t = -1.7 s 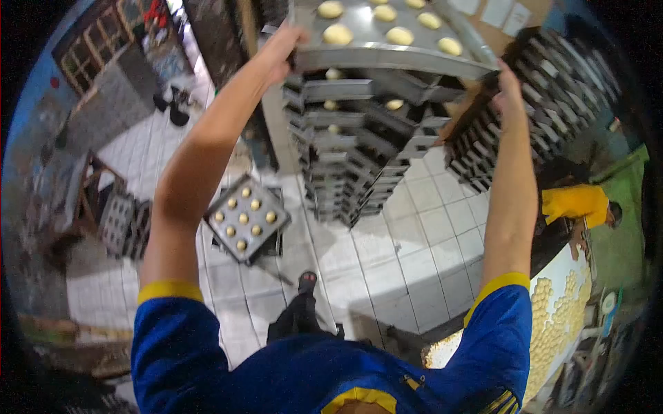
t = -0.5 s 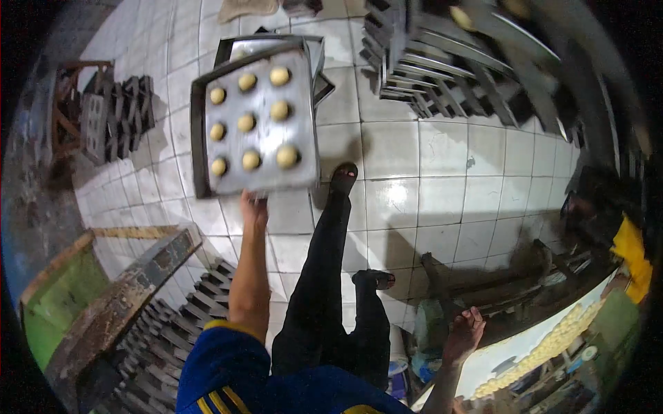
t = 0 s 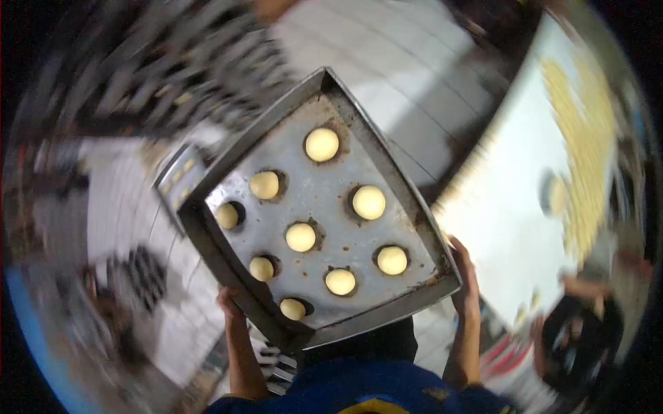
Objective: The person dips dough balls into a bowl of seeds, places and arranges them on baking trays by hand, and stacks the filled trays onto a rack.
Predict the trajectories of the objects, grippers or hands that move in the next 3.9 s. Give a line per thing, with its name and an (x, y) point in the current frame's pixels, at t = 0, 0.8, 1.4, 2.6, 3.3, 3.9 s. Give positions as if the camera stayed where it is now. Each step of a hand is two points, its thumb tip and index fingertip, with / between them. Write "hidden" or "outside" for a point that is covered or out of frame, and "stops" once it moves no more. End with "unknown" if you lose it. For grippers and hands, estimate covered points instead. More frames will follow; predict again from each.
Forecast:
stained baking tray with nine dough balls: (309, 226) (394, 218) (378, 214) (391, 212) stops
left hand: (226, 289)/(230, 288) (303, 172)/(301, 166) (284, 177)/(293, 176) (307, 187)/(308, 169) stops
right hand: (471, 267)/(453, 242) (510, 222)/(514, 219) (469, 199)/(473, 195) (473, 223)/(475, 219) (509, 196)/(514, 194) (401, 218)/(405, 211)

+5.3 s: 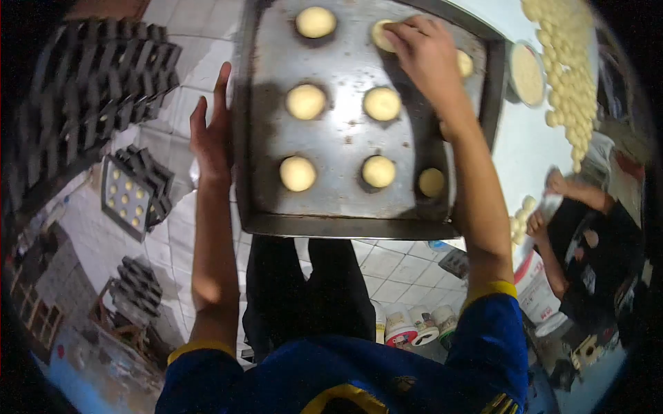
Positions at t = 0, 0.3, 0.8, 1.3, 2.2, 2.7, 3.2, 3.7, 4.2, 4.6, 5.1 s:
stained baking tray with nine dough balls: (373, 108) (373, 108) (373, 108) (369, 107) (355, 110) (355, 110) (357, 105) (366, 108) (369, 111) stops
left hand: (206, 99)/(226, 75) (149, 122)/(189, 76) (164, 120)/(186, 144) (226, 162)/(244, 151) (129, 181)/(161, 124) (183, 178)/(184, 166) (220, 162)/(214, 134) (237, 157)/(225, 125) (239, 155)/(227, 127) unknown
right hand: (396, 37)/(398, 30) (532, 62)/(539, 57) (529, 72)/(534, 74) (299, 106)/(297, 92) (536, 89)/(539, 88) (388, 24)/(387, 17) (428, 18)/outside (532, 82)/(536, 83) (396, 177)/(396, 162) (431, 171)/(430, 147) (527, 81)/(531, 78)

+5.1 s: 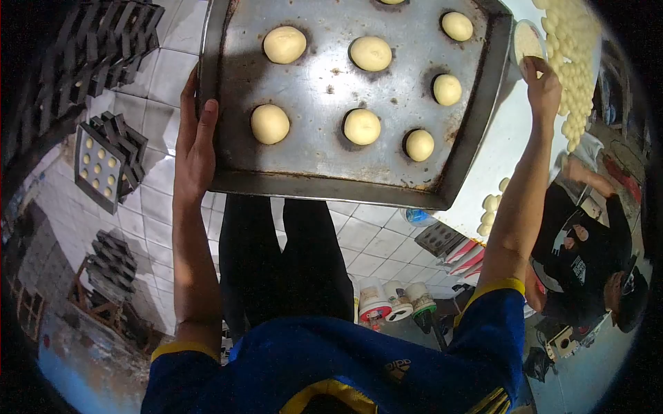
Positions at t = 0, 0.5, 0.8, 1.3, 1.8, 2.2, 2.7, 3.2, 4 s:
stained baking tray with nine dough balls: (365, 60) (367, 57) (368, 56) (364, 59) (360, 55) (363, 57) (363, 62) (358, 59) (335, 67)
left hand: (208, 99)/(199, 73) (212, 95)/(201, 68) (213, 94)/(202, 71) (214, 96)/(199, 71) (215, 95)/(197, 74) (215, 97)/(198, 73) (216, 98)/(199, 73) (214, 102)/(197, 76) (197, 117)/(193, 85)
right hand: (528, 60)/(532, 60) (430, 154)/(433, 142) (458, 153)/(461, 129) (525, 49)/(528, 49) (434, 157)/(436, 150) (429, 170)/(432, 145) (525, 48)/(531, 49) (532, 45)/(537, 47) (265, 164)/(248, 142)

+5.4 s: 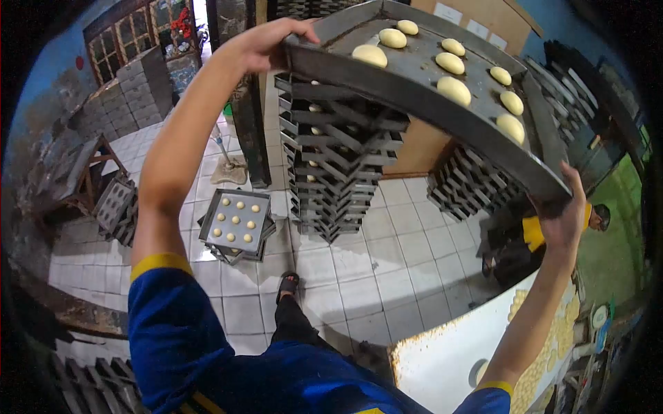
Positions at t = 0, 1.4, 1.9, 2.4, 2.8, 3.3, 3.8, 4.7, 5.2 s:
shiny baking tray with nine dough balls: (235, 220) (237, 217) (239, 227) (376, 298) (442, 346) (427, 352) (435, 352) (416, 353) (415, 357)
left hand: (313, 43)/(322, 36) (248, 244)/(251, 247) (230, 269)/(231, 269) (282, 316)/(286, 306) (381, 324)/(387, 317) (381, 331)/(377, 326) (388, 319)/(389, 322) (339, 369)/(338, 363) (328, 355)/(328, 348)
right hand: (566, 167)/(554, 161) (330, 243)/(323, 250) (353, 288)/(344, 290) (420, 364)/(419, 360) (428, 407)/(437, 404) (487, 382)/(489, 382) (492, 367)/(492, 367) (487, 370)/(489, 372) (474, 347)/(475, 346)

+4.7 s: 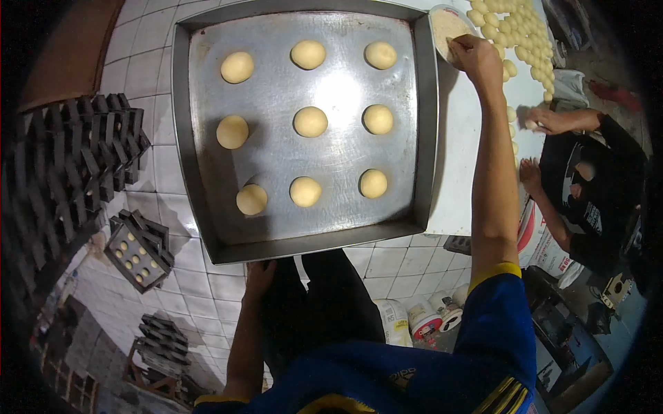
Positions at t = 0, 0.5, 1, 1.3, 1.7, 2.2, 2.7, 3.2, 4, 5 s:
left hand: (275, 262)/(268, 251) (252, 262)/(246, 251) (192, 231)/(194, 212) (174, 193)/(184, 166) (181, 179)/(185, 158) (182, 178)/(188, 158) unknown
right hand: (453, 42)/(459, 41) (367, 37)/(367, 32) (389, 41)/(389, 26) (449, 39)/(456, 40) (422, 28)/(420, 25) (311, 73)/(306, 50) (445, 32)/(452, 33) (344, 106)/(343, 94) (453, 39)/(460, 39) (388, 131)/(388, 118)

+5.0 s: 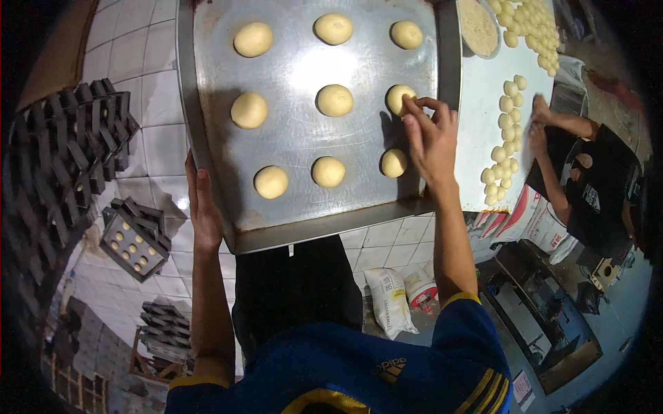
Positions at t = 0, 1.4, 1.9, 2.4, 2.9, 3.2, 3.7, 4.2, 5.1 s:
right hand: (415, 113)/(416, 100) (247, 52)/(248, 40) (471, 11)/(479, 12) (465, 6)/(460, 1) (243, 132)/(230, 116) (310, 81)/(308, 53) (471, 24)/(480, 23) (363, 159)/(360, 150) (481, 31)/(488, 28)

